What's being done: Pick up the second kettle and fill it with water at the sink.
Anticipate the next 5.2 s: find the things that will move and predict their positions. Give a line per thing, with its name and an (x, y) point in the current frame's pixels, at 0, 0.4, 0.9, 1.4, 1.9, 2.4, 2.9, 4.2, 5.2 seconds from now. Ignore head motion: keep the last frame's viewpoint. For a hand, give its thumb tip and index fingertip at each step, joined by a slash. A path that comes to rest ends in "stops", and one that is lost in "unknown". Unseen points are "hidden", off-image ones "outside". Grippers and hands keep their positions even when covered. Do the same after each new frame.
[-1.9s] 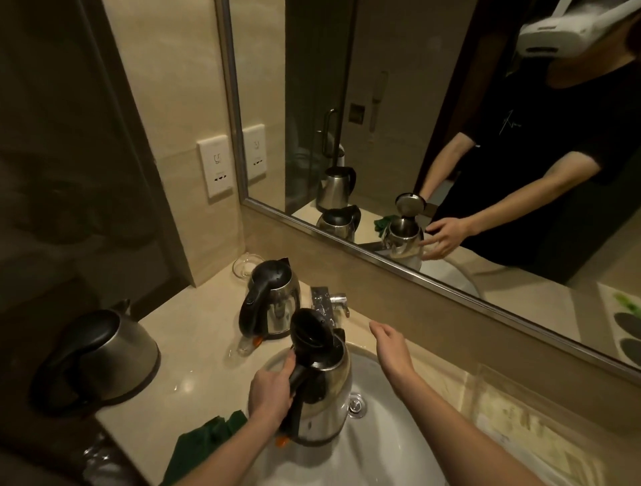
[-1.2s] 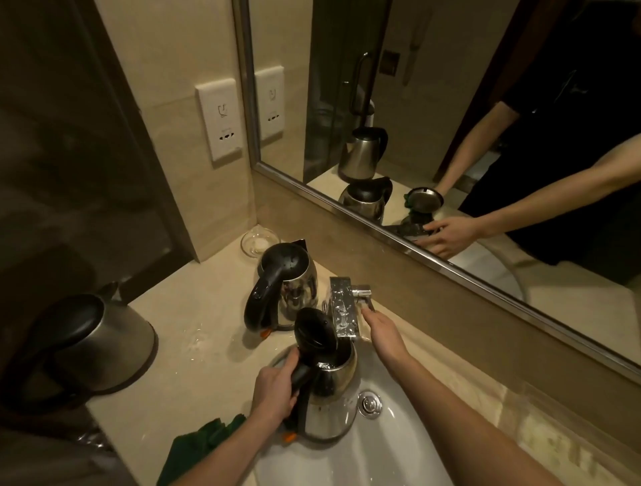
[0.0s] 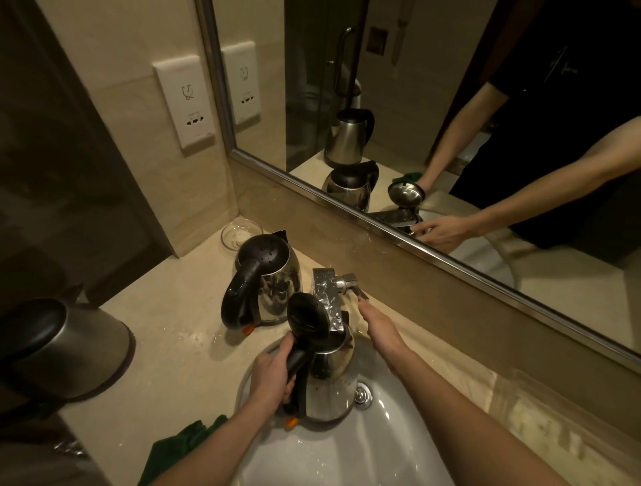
right hand: (360, 296)/(356, 295) (364, 330)/(348, 347) (363, 331)/(344, 342) stops

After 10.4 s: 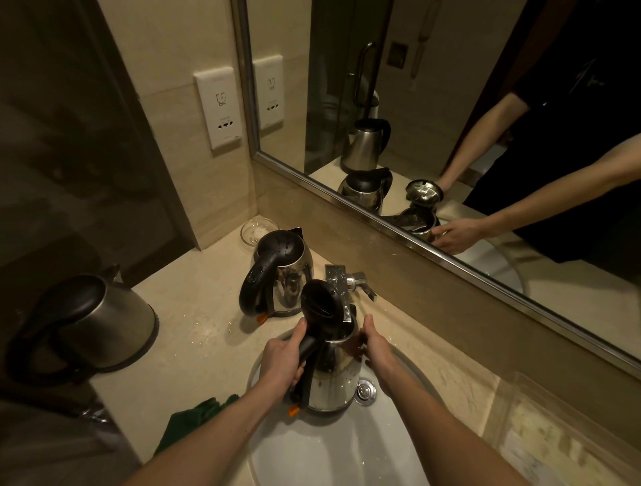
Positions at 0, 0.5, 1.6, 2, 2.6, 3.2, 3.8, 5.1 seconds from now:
right hand: (371, 315)/(350, 331) (371, 314)/(351, 331) (370, 313)/(351, 330) (370, 314)/(349, 331) (369, 314)/(347, 331) (370, 315)/(349, 331) (379, 298)/(369, 307) (373, 312)/(362, 320)

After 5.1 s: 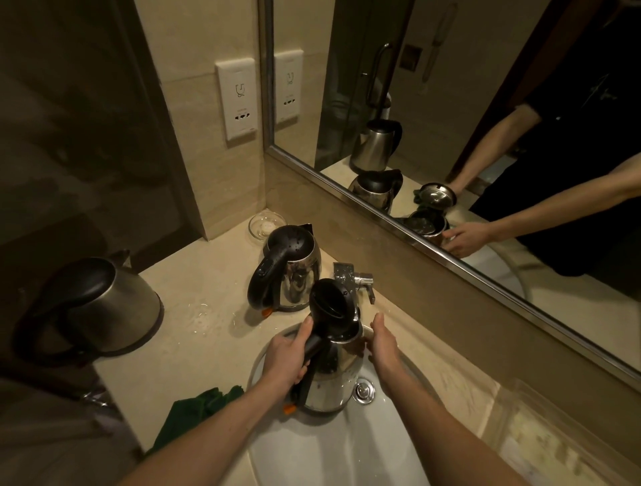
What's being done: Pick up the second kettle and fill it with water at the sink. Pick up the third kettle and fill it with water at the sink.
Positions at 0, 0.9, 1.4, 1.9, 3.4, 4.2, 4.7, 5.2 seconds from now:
steel kettle with black handle and lid: (330, 362) (324, 393) (296, 393) (221, 370) (220, 287) (199, 288) (193, 286) (193, 286)
left hand: (309, 317)/(311, 349) (288, 361)/(295, 399) (233, 373)/(245, 415) (102, 369)/(133, 409) (148, 261)/(151, 298) (140, 250)/(140, 285) (241, 253)/(249, 282) (251, 251)/(253, 274)
right hand: (380, 312)/(368, 319) (359, 348)/(354, 338) (293, 351)/(324, 333) (198, 337)/(206, 347) (208, 235)/(199, 249) (223, 241)/(236, 249) (316, 257)/(310, 262) (330, 253)/(326, 259)

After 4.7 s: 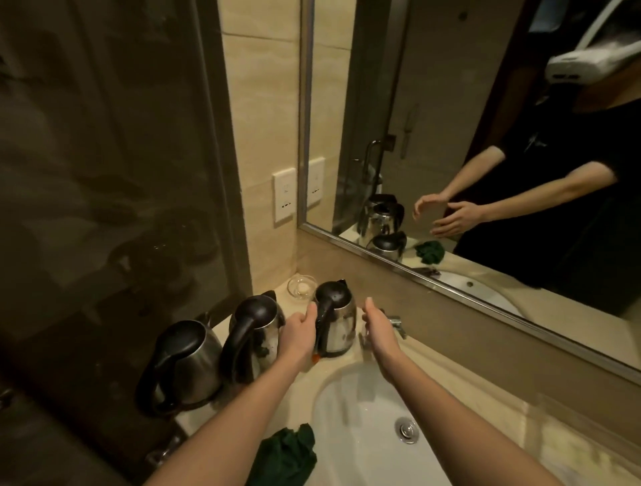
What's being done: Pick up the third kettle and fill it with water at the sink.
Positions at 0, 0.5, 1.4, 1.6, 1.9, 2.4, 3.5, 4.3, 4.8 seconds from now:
steel kettle with black handle and lid: (334, 318) (334, 318) (337, 321) (338, 328) (334, 364) (357, 408) (375, 404) (380, 392) (382, 388)
left hand: (310, 301)/(314, 325) (307, 303)/(308, 323) (322, 298)/(328, 327) (324, 305)/(330, 336) (321, 337)/(325, 365) (342, 379)/(347, 414) (352, 366)/(361, 397) (355, 355)/(365, 380) (356, 353)/(365, 380)
right hand: (367, 298)/(358, 305) (371, 297)/(365, 304) (366, 296)/(359, 304) (369, 298)/(363, 306) (375, 317)/(370, 325) (400, 358)/(388, 360) (416, 337)/(407, 344) (410, 323)/(401, 329) (415, 322)/(404, 334)

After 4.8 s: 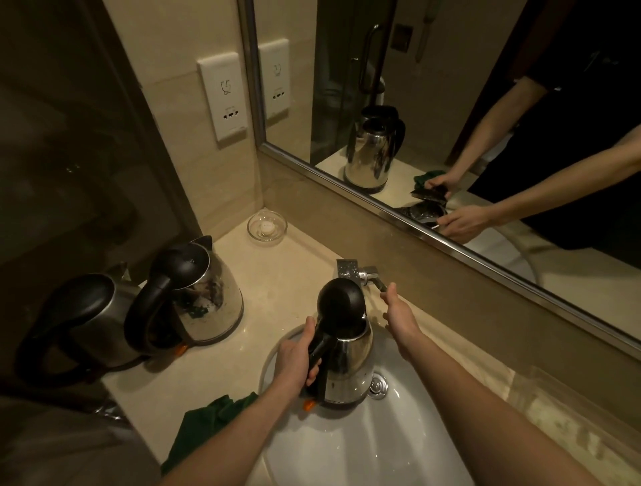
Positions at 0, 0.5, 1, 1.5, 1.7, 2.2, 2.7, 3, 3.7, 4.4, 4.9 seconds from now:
right hand: (392, 281)/(380, 291) (385, 302)/(356, 326) (384, 301)/(357, 321) stops

